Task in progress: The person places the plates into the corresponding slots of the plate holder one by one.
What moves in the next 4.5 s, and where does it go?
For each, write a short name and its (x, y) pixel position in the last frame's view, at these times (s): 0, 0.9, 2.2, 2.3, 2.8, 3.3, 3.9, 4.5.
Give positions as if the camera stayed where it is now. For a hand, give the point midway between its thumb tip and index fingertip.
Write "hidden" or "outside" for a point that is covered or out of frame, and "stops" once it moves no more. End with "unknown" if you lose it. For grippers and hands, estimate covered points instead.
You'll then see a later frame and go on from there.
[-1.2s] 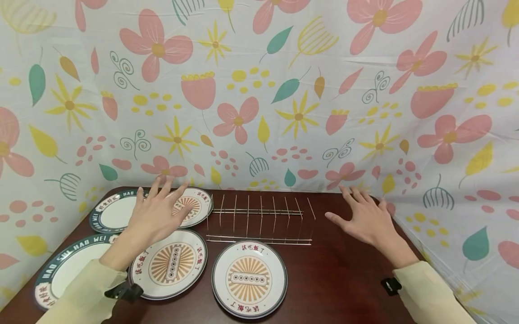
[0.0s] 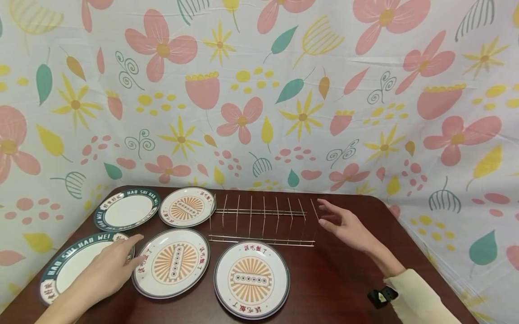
white plate with orange sunburst: (171, 264) (172, 263) (170, 272) (169, 273) (168, 272) (169, 268) (162, 250) (175, 224)
left hand: (152, 247) (150, 266) (147, 261) (147, 260) (146, 259) (146, 252) (141, 239) (151, 218)

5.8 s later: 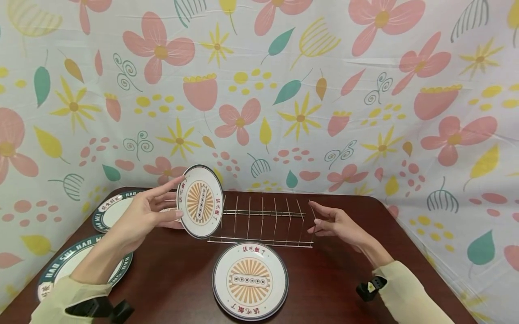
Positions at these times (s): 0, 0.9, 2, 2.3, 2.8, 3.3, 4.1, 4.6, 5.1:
white plate with orange sunburst: (200, 202) (212, 201) (214, 206) stops
left hand: (193, 195) (214, 190) (218, 195) (218, 194) (215, 196) (198, 231) (230, 268) (235, 264) (235, 259)

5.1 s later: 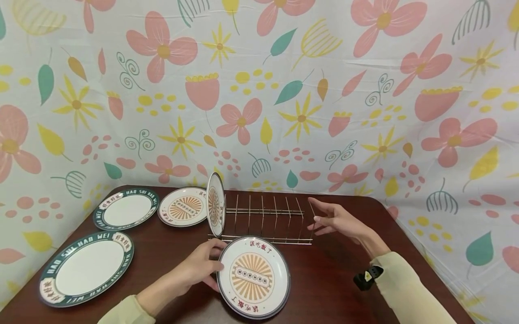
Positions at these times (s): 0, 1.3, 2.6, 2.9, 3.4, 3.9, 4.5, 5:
white plate with orange sunburst: (254, 277) (245, 262) (214, 213) (213, 210) (214, 209) (219, 211) (224, 216) (226, 218)
left hand: (235, 258) (234, 242) (207, 211) (206, 209) (210, 208) (220, 211) (228, 214) (230, 215)

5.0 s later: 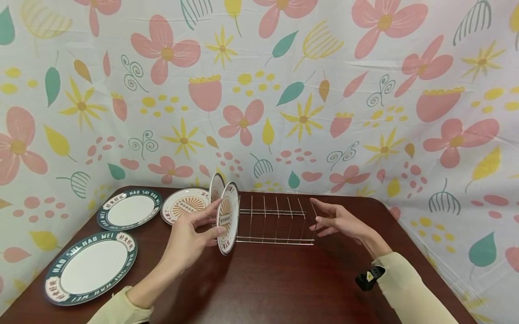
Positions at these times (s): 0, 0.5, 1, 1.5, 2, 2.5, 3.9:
white plate with orange sunburst: (228, 218) (230, 216) (229, 211) (230, 209) stops
left hand: (232, 215) (234, 217) (234, 213) (235, 209) (234, 210) (236, 213) (184, 232)

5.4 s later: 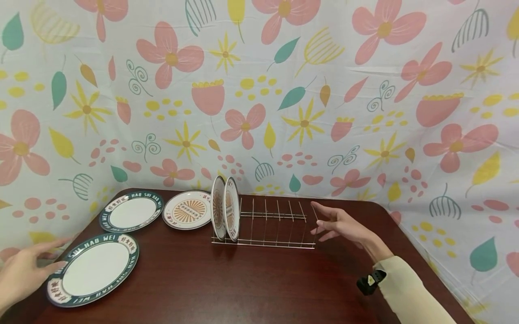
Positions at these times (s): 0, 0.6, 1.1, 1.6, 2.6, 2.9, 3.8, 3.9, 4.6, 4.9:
white plate with teal lettered rim: (93, 269) (112, 269) (125, 271) (152, 276) (178, 275) (184, 274) (196, 278) (197, 278) (207, 280) (215, 275)
left hand: (73, 252) (96, 253) (114, 255) (137, 260) (158, 257) (167, 251) (185, 255) (186, 255) (194, 258) (203, 253)

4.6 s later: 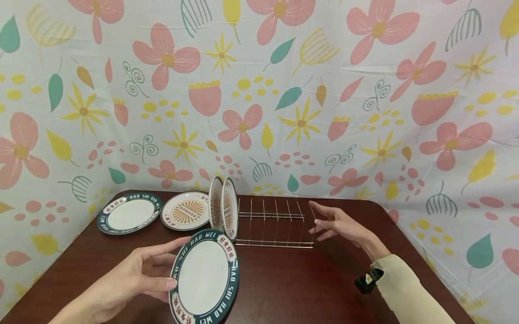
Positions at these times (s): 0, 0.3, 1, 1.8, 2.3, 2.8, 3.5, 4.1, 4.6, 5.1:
white plate with teal lettered rim: (204, 278) (212, 273) (223, 254) (229, 234) (233, 231) (238, 229) (239, 221) (241, 216) (242, 212) (242, 211)
left hand: (192, 258) (201, 253) (215, 240) (226, 226) (233, 223) (242, 223) (243, 219) (246, 218) (249, 215) (250, 213)

